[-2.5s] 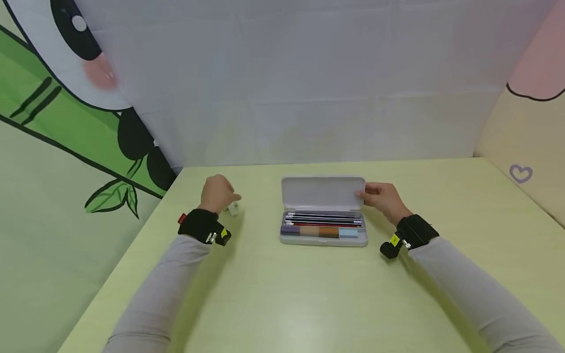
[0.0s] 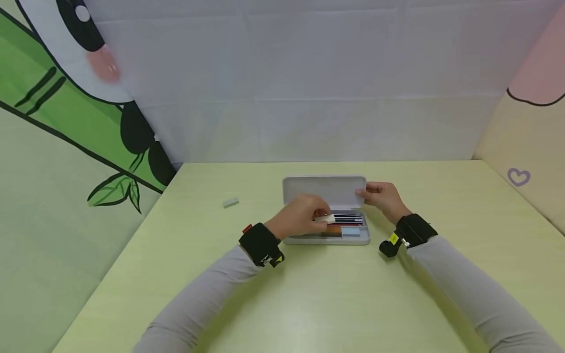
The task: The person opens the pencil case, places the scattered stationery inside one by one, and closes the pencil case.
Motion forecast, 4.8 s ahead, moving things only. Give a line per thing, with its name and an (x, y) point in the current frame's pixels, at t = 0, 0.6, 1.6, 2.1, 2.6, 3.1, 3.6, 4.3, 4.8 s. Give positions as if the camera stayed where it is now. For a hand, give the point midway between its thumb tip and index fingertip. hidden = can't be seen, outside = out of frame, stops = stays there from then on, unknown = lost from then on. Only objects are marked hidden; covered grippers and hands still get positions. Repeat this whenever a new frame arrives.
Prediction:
white eraser: (326, 219) (352, 224) stops
gray-green eraser: (230, 203) (230, 203) (230, 203) (230, 203) (233, 202) (236, 202) (235, 205) (272, 195) (292, 198)
left hand: (319, 219) (340, 227) (343, 230) (301, 201) (232, 194) (227, 197) (227, 200) (263, 195) (283, 198)

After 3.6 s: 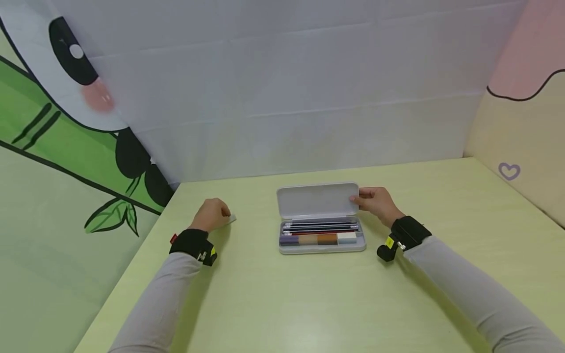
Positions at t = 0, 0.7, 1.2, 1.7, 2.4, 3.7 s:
gray-green eraser: (230, 219) (264, 207) (284, 207) (306, 215) (340, 228) hidden
left hand: (223, 215) (256, 207) (276, 209) (298, 215) (330, 228) unknown

